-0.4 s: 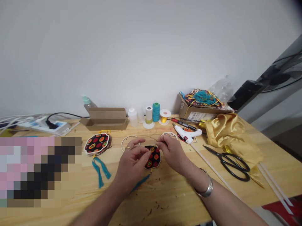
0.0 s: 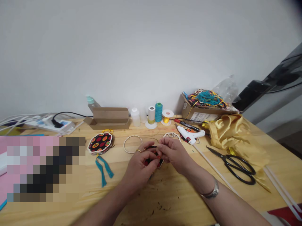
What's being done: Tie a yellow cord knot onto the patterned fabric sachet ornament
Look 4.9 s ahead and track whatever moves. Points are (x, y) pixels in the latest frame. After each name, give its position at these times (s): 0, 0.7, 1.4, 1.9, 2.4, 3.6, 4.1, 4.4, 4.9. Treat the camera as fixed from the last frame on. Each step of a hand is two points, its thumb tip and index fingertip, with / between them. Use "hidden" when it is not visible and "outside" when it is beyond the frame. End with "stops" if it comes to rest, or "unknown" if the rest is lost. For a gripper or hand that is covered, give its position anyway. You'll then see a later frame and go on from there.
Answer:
thin yellow cord: (157, 149) (154, 149) (153, 148) (150, 150) (150, 150) (155, 149) (154, 150) (155, 150) (155, 147)
left hand: (159, 159)/(162, 164) (157, 152)/(160, 153) (154, 149)/(156, 152) (152, 148)/(152, 149) (152, 148)/(152, 149) (157, 152)/(159, 154) (156, 152)/(158, 153) (156, 152)/(159, 153) (152, 150)/(154, 151)
right hand: (157, 145)/(160, 149) (155, 149)/(158, 152) (155, 149)/(154, 152) (153, 159)/(153, 162) (153, 157)/(154, 160) (155, 147)/(158, 152) (155, 150)/(157, 152) (156, 150)/(157, 153) (160, 145)/(161, 150)

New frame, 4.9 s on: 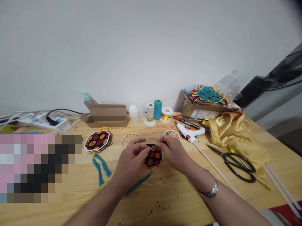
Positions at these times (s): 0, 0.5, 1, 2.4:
left hand: (150, 148)/(152, 150) (157, 155)/(161, 161) (155, 151)/(158, 147) (156, 151)/(157, 153)
right hand: (158, 144)/(159, 148) (154, 144)/(157, 148) (153, 147)/(156, 150) (153, 149)/(155, 151)

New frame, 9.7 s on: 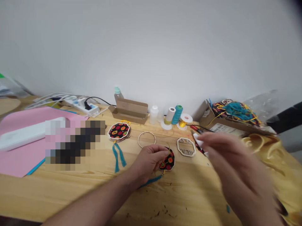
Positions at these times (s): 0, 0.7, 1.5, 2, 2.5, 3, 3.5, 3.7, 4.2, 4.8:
left hand: (171, 151)/(170, 154) (171, 150)/(174, 152) (173, 152)/(175, 155) (172, 151)/(175, 155) (172, 151)/(175, 154) (167, 152)/(169, 156) (173, 160)/(175, 166) (171, 153)/(171, 154) (172, 151)/(174, 153) (173, 152)/(174, 155)
right hand: (194, 147)/(189, 142) (166, 145)/(170, 148) (170, 145)/(173, 149) (170, 148)/(171, 152) (171, 149)/(171, 153) (176, 145)/(174, 148) (172, 145)/(175, 149) (171, 146)/(174, 150) (170, 149)/(171, 152) (169, 149)/(170, 151)

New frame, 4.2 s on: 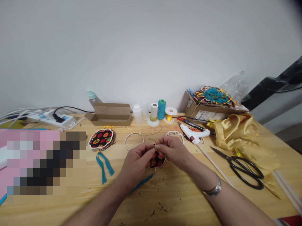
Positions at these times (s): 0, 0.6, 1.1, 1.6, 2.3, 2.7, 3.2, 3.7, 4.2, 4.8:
thin yellow cord: (155, 146) (155, 148) (155, 145) (149, 151) (153, 146) (155, 147) (156, 147) (155, 147) (155, 146) (159, 147)
left hand: (158, 149)/(161, 150) (158, 150)/(160, 152) (154, 146)/(154, 147) (152, 146)/(152, 146) (156, 148)/(157, 148) (157, 150)/(160, 151) (158, 149)/(161, 151) (158, 149)/(161, 153) (157, 149)/(160, 149) (159, 155)/(163, 160)
right hand: (156, 147)/(157, 149) (155, 147)/(157, 149) (161, 144)/(163, 151) (156, 164)/(152, 167) (154, 145)/(155, 148) (155, 145)/(157, 149) (156, 145)/(159, 149) (155, 144)/(159, 151) (158, 146)/(159, 151) (161, 141)/(162, 146)

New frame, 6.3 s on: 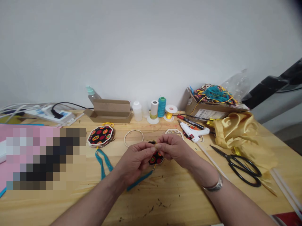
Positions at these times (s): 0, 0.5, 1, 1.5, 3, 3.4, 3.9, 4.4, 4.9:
thin yellow cord: (155, 147) (156, 146) (155, 146) (154, 143) (154, 143) (155, 143) (154, 143) (155, 144) (158, 142)
left hand: (157, 147)/(158, 151) (157, 147)/(159, 150) (157, 147)/(159, 150) (153, 143)/(154, 146) (158, 147)/(162, 149) (157, 147)/(161, 149) (157, 146)/(160, 150) (157, 145)/(160, 149) (154, 149)/(157, 151)
right hand: (155, 145)/(158, 148) (155, 144)/(159, 148) (154, 145)/(157, 148) (160, 142)/(162, 150) (153, 141)/(157, 146) (155, 142)/(160, 146) (154, 142)/(158, 147) (157, 144)/(160, 147) (162, 137)/(163, 141)

